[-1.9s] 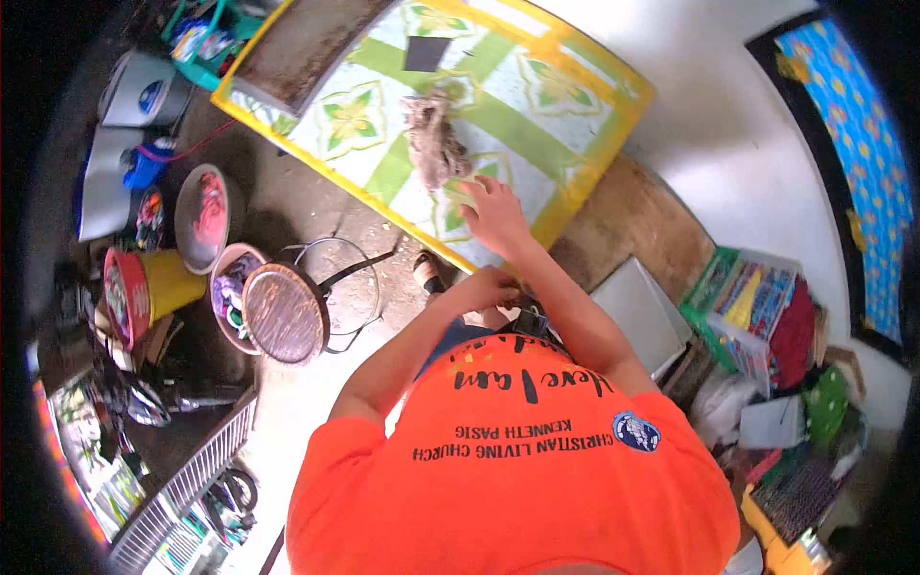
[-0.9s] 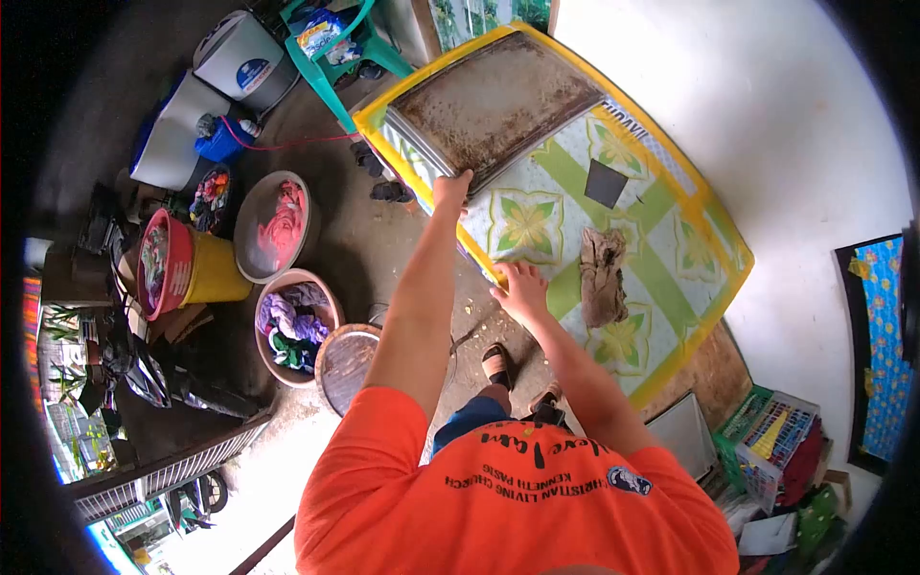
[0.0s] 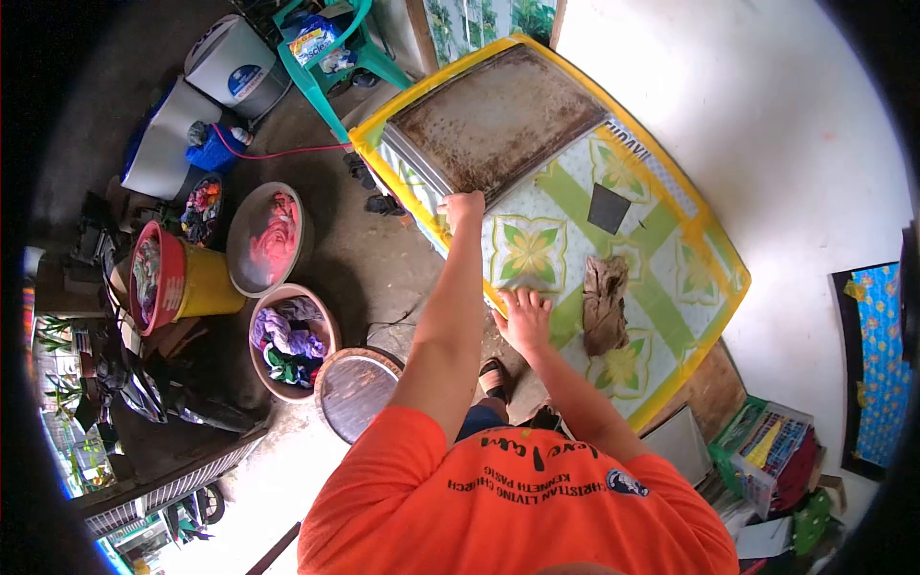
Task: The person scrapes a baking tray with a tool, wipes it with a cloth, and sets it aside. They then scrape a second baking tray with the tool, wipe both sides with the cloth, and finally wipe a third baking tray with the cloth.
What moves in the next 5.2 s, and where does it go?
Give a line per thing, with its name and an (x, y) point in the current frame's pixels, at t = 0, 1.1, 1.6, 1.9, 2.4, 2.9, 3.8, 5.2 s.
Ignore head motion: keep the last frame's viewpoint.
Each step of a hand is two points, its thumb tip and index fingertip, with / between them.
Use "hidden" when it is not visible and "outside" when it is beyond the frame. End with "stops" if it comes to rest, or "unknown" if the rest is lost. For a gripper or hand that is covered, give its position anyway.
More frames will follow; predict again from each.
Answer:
stained metal baking tray: (496, 125) (467, 174) (485, 325) (502, 319) (559, 322) (564, 319) (572, 322) (568, 330)
flat dark square scraper: (608, 208) (608, 208) (606, 201) (611, 206) (644, 223) (586, 262) (565, 318) (595, 343)
crumpled brown cloth: (605, 303) (609, 292) (663, 250) stops
left hand: (472, 197)/(458, 201) (394, 262)/(389, 231) (408, 410)/(408, 380) (429, 394)/(417, 369) (491, 397)/(467, 371) (496, 396)/(469, 368) (498, 396)/(469, 364) (491, 397)/(490, 381)
right hand: (499, 311)/(505, 293) (586, 304)/(600, 281) (599, 207)/(637, 205) (601, 217)/(639, 214) (643, 236)/(651, 224) (583, 285)/(582, 282) (568, 345)/(568, 343) (614, 364)/(611, 352)

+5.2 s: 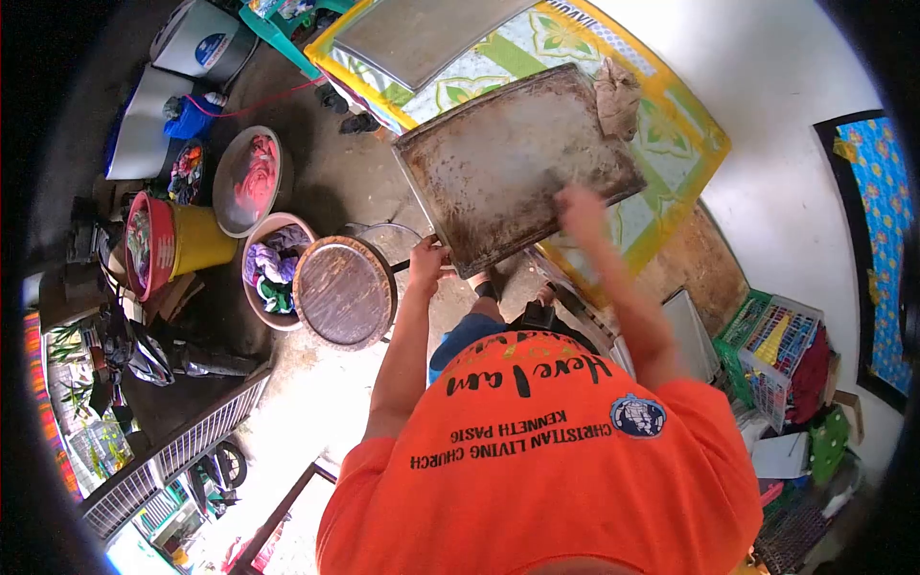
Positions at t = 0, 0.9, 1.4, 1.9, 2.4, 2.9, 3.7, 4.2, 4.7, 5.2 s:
flat dark square scraper: (553, 187) (546, 190) (599, 161) (613, 152) (626, 152) (553, 191) (619, 171) (571, 207) (590, 201) (593, 197)
left hand: (448, 249)/(447, 236) (447, 249)/(447, 239) (449, 248)/(450, 242) (449, 249)/(450, 241) (447, 248)/(449, 241) (449, 247)/(450, 240) (453, 247)/(454, 240) (452, 242)/(454, 240) (442, 223)/(441, 225) (447, 224)/(447, 225)
right hand: (576, 205)/(571, 193) (574, 201)/(572, 194) (601, 188)/(600, 176) (608, 182)/(608, 167) (620, 178)/(618, 171) (587, 199)/(581, 189) (606, 189)/(611, 180) (589, 212)/(593, 201) (606, 209)/(614, 200) (604, 217)/(606, 210)

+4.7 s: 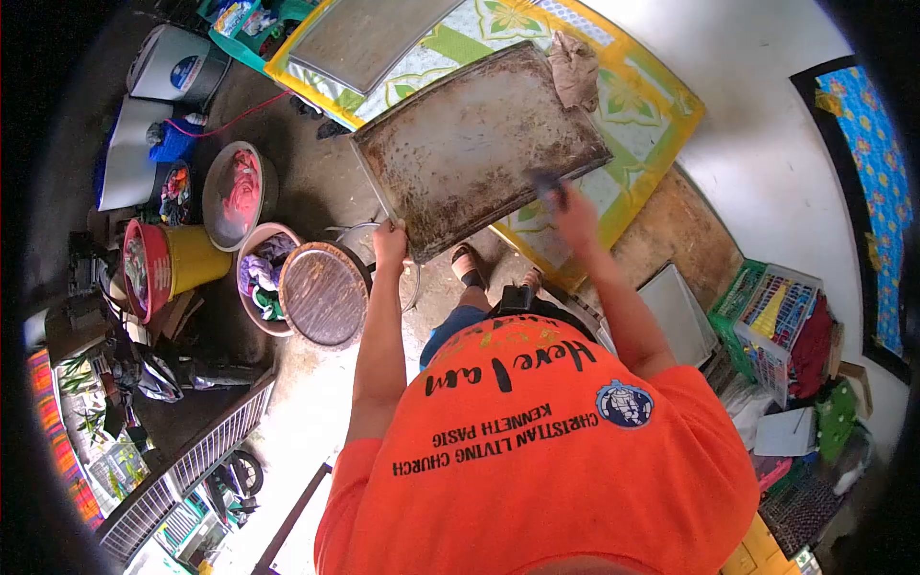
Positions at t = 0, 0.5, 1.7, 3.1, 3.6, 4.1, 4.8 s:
flat dark square scraper: (545, 181) (546, 177) (467, 123) (391, 142) (524, 67) (475, 66) (437, 95)
left hand: (401, 220)/(402, 222) (404, 220)/(406, 222) (423, 254)/(422, 232) (424, 242)/(426, 228) stops
right hand: (562, 188)/(571, 177) (559, 196)/(563, 189) (460, 141)/(476, 144) (392, 151)/(409, 148) (512, 86)/(525, 86) (470, 79)/(474, 83) (433, 111)/(434, 113)

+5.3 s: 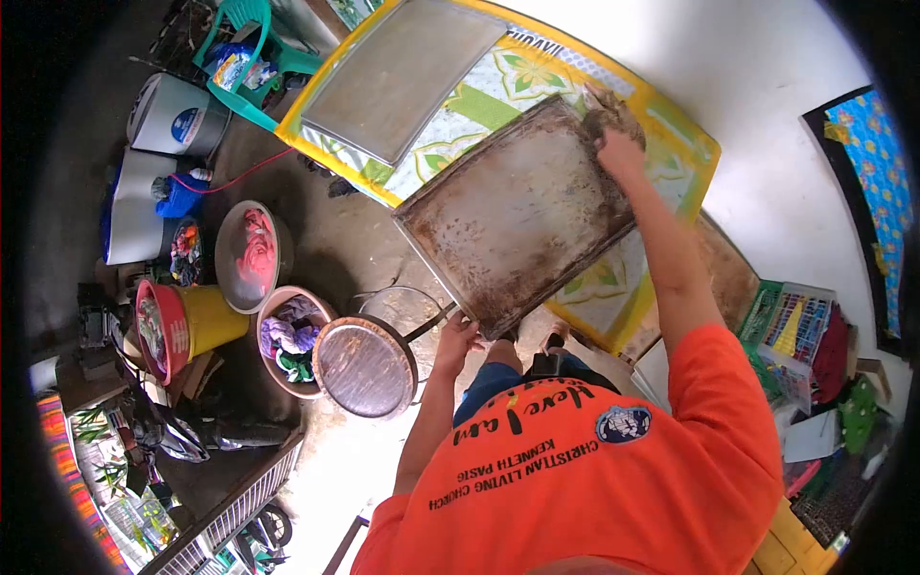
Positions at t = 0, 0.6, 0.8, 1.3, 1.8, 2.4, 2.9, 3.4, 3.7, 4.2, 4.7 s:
flat dark square scraper: (597, 126) (568, 201) (642, 170) (577, 232) (592, 234) (529, 274) (630, 211) (526, 257) (515, 232) (466, 288) (466, 304)
left hand: (477, 324)/(476, 309) (477, 322)/(476, 310) (477, 323)/(476, 313) (476, 323)/(479, 316) (453, 329)/(475, 325) (448, 334)/(469, 324) (453, 336)/(473, 326) (453, 333)/(473, 325) (446, 337)/(470, 327) (441, 338)/(469, 327) (446, 354)/(453, 335)
right hand: (593, 148)/(597, 145) (585, 210)/(593, 206) (637, 186)/(644, 185) (591, 232)/(606, 229) (578, 249)/(589, 249) (536, 276)/(553, 278) (611, 227)/(622, 232) (534, 286)/(536, 282) (502, 261)/(517, 261) (474, 292)/(491, 290) (476, 311)/(490, 303)

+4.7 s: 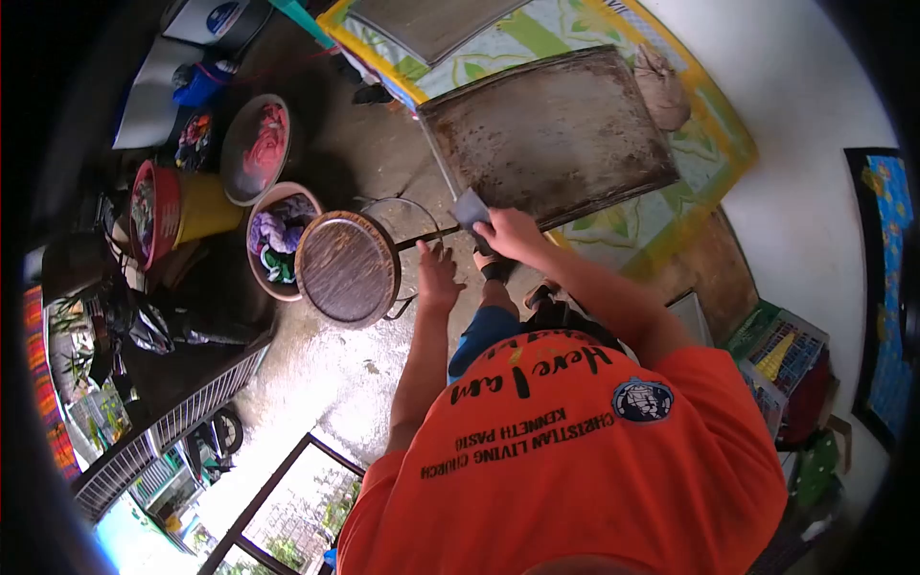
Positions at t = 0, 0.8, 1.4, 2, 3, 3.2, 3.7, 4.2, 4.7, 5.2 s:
stained metal baking tray: (546, 141) (553, 145) (577, 129) (567, 120) (557, 105) (555, 107) (560, 111) (569, 116) (573, 128) (563, 133)
flat dark square scraper: (470, 211) (630, 194) (734, 179) (736, 169) (665, 173) (705, 141) (726, 155) (720, 150) (677, 178) (678, 207)
left hand: (437, 261)/(447, 245) (475, 228)/(479, 225) (453, 202)/(452, 180) (438, 199)/(441, 186) (423, 188)/(422, 182) (420, 192)/(418, 185) (430, 195)/(429, 192) (450, 192)/(453, 193) (481, 212)/(482, 211) (474, 217)/(477, 217)
right hand: (479, 220)/(495, 217) (624, 200)/(632, 200) (703, 171)/(695, 172) (697, 158)/(687, 158) (646, 166)/(647, 163) (677, 138)/(672, 144) (671, 152)/(669, 156) (661, 146)/(661, 157) (637, 184)/(641, 187) (634, 213)/(631, 213)

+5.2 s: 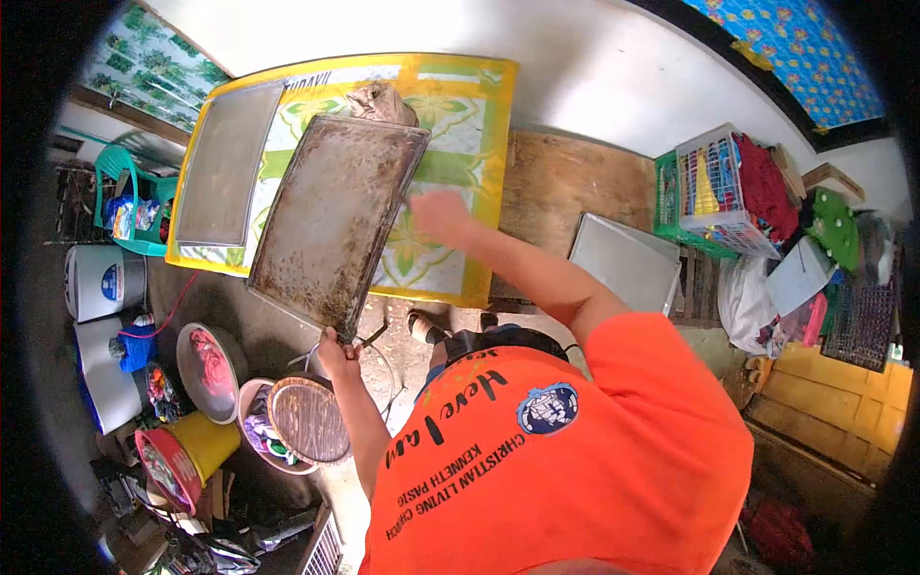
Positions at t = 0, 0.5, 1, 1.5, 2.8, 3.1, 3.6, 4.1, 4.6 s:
stained metal baking tray: (338, 218) (342, 217) (340, 222) (337, 226) (322, 242) (326, 257) (348, 253) (361, 239) (353, 248)
flat dark square scraper: (405, 204) (416, 180) (377, 272) (363, 251) (318, 129) (332, 114) stops
crumpled brown cloth: (381, 105) (381, 105) (381, 105) (381, 105) (381, 105) (377, 123) (289, 193) (267, 273) (363, 139)
left hand: (329, 328)/(332, 326) (344, 323)/(350, 327) (350, 322)/(355, 324) (351, 326)/(349, 324) (329, 333)/(310, 331) (316, 357)/(299, 349) (337, 344)/(320, 335) (344, 326)/(331, 333) (342, 325)/(328, 336)
right hand: (410, 230)/(412, 230) (429, 202)/(433, 201) (398, 274)/(403, 273) (385, 254)/(395, 247) (326, 130)/(338, 130) (377, 121)/(385, 96) (315, 199)/(303, 176) (268, 297)/(255, 286) (348, 151)/(345, 130)

